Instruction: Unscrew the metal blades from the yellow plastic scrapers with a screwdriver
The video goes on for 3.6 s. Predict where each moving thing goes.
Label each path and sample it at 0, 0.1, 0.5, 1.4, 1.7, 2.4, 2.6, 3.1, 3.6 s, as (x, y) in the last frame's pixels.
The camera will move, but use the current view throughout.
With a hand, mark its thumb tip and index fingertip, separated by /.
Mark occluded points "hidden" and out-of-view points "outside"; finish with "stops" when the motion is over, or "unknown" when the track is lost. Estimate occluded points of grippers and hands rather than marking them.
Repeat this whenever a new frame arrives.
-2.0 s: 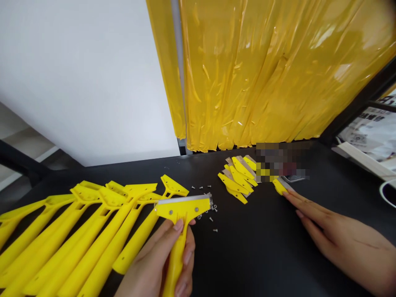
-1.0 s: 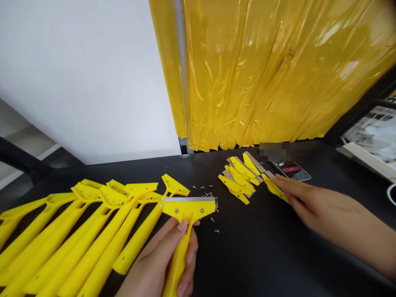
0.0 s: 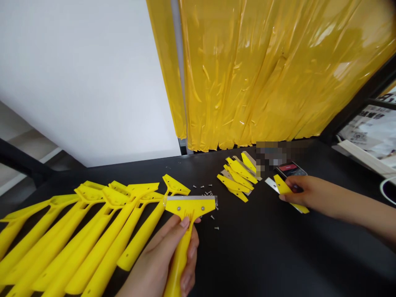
small red and black screwdriver: (296, 188) (296, 189) (276, 163) (226, 192) (227, 194) (219, 196) (214, 200) (215, 197) (233, 197)
yellow clamp plate with metal blade: (288, 195) (286, 192) (268, 169) (238, 160) stops
left hand: (191, 219)/(197, 232) (191, 219)/(197, 230) (192, 216)/(196, 241) (191, 214)/(197, 239) (191, 213)/(198, 235) (190, 213)/(195, 233) (192, 212)/(196, 232) (192, 213)/(197, 234) (193, 216)/(199, 238)
right hand: (281, 191)/(289, 199) (281, 192)/(289, 199) (265, 165)/(274, 170) (213, 195)/(220, 205) (209, 196)/(232, 204) (228, 197)/(219, 209) (227, 199)/(212, 206) (225, 195)/(219, 205) (228, 196)/(220, 203)

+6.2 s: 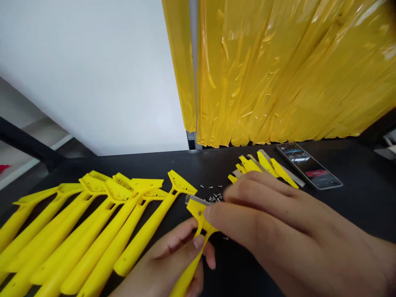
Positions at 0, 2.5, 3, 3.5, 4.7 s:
yellow plastic scraper: (196, 256) (202, 257) (196, 251) (191, 245) hidden
small red and black screwdriver: hidden (242, 220) (242, 216) hidden (282, 258)
left hand: (206, 231)/(214, 245) (213, 246)/(213, 255) unknown
right hand: (235, 221)/(212, 223) (243, 218)/(221, 217) (243, 210)/(223, 212) (236, 199)/(249, 219) (253, 267)/(256, 248)

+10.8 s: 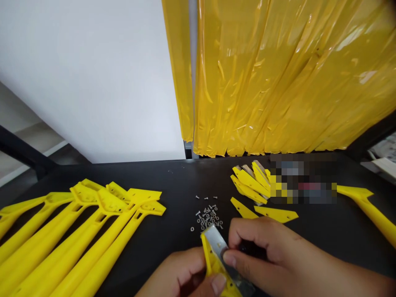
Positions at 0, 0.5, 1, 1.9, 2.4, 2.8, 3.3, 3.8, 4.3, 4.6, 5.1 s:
yellow plastic scraper: hidden hidden (196, 296) outside outside (189, 290) (190, 287) (193, 289) (188, 272) (181, 273) (165, 255)
metal scraper blade: (227, 259) (224, 260) (221, 261) (222, 263) (220, 260) (213, 250) (212, 255) (216, 240) (217, 230) (204, 209) (175, 202)
yellow clamp plate: (276, 214) hidden hidden (281, 228) (254, 229) (218, 241) (219, 252) (211, 260) (209, 250) (201, 229) (173, 218)
right hand: (223, 258)/(232, 270) (261, 228)/(253, 229) unknown

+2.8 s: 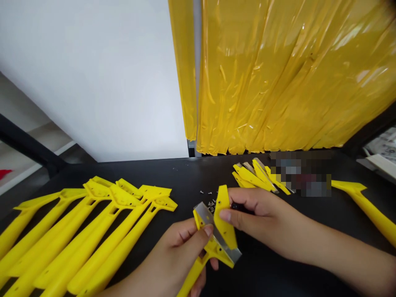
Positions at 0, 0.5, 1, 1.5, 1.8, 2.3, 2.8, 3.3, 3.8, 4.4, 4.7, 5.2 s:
yellow plastic scraper: (198, 266) (199, 264) (202, 266) (197, 251) (192, 250) (177, 236) (180, 238) (181, 240) (181, 243) (184, 250) stops
small red and black screwdriver: hidden hidden hidden hidden (253, 212) hidden hidden hidden (236, 218) hidden hidden hidden
metal scraper blade: (218, 234) (218, 238) (221, 226) (222, 216) (210, 198) (184, 192) (190, 195) (191, 195) (191, 198) (194, 204) stops
yellow clamp plate: (225, 218) (225, 230) (218, 238) (217, 228) (209, 211) (185, 202) (189, 206) (190, 206) (191, 209) (193, 217) stops
left hand: (215, 218)/(217, 249) (217, 221)/(222, 239) (230, 241)/(221, 262) (199, 246)/(214, 203) (214, 220)/(213, 210) (195, 204)/(204, 228) (197, 207)/(203, 235) (195, 205)/(202, 238) (195, 210)/(202, 243) (197, 216)/(200, 239) (198, 215)/(200, 245) (199, 213)/(206, 236)
right hand: (217, 217)/(219, 229) (214, 235)/(229, 239) (209, 245)/(227, 249) (217, 260)/(224, 252) (225, 222)/(236, 227) (227, 245)/(237, 253) (231, 253)/(231, 256) (234, 217)/(231, 221) (230, 214)/(227, 219) (224, 223)/(223, 228) (222, 224)/(226, 229) (223, 200)/(226, 217)

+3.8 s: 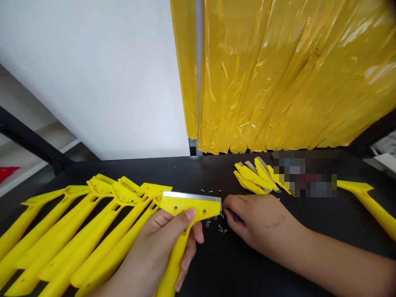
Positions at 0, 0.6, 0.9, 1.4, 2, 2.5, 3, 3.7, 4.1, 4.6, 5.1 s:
yellow plastic scraper: (181, 241) (184, 248) (185, 248) (184, 247) (186, 247) (187, 253) (188, 255) (187, 254) (179, 244) (181, 244) (184, 252)
small red and black screwdriver: (236, 218) hidden hidden hidden hidden (254, 217) (254, 220) (252, 219) (251, 216) (249, 212) (247, 208)
metal scraper blade: (192, 196) (194, 202) (195, 201) (194, 200) (198, 202) (199, 204) (198, 206) (197, 205) (191, 196) (193, 197) (195, 202)
yellow clamp plate: (191, 207) (193, 215) (194, 214) (193, 212) (195, 215) (197, 218) (198, 219) (197, 218) (190, 207) (191, 208) (193, 215)
left hand: (196, 208)/(202, 241) (197, 214)/(200, 237) (199, 213)/(200, 243) (199, 211)/(206, 234) (200, 213)/(207, 238) (203, 216)/(207, 241) (203, 217)/(210, 247) (204, 215)/(207, 247) (195, 204)/(201, 232) (195, 206)/(203, 234) (197, 211)/(209, 238)
right hand: (230, 214)/(228, 218) (224, 222)/(223, 226) (222, 222)/(226, 228) (223, 198)/(226, 216) (220, 211)/(219, 220) (222, 214)/(209, 209) (223, 217)/(207, 211) (224, 211)/(209, 207) (225, 235)/(219, 240) (224, 236)/(218, 240) (219, 214)/(224, 222)

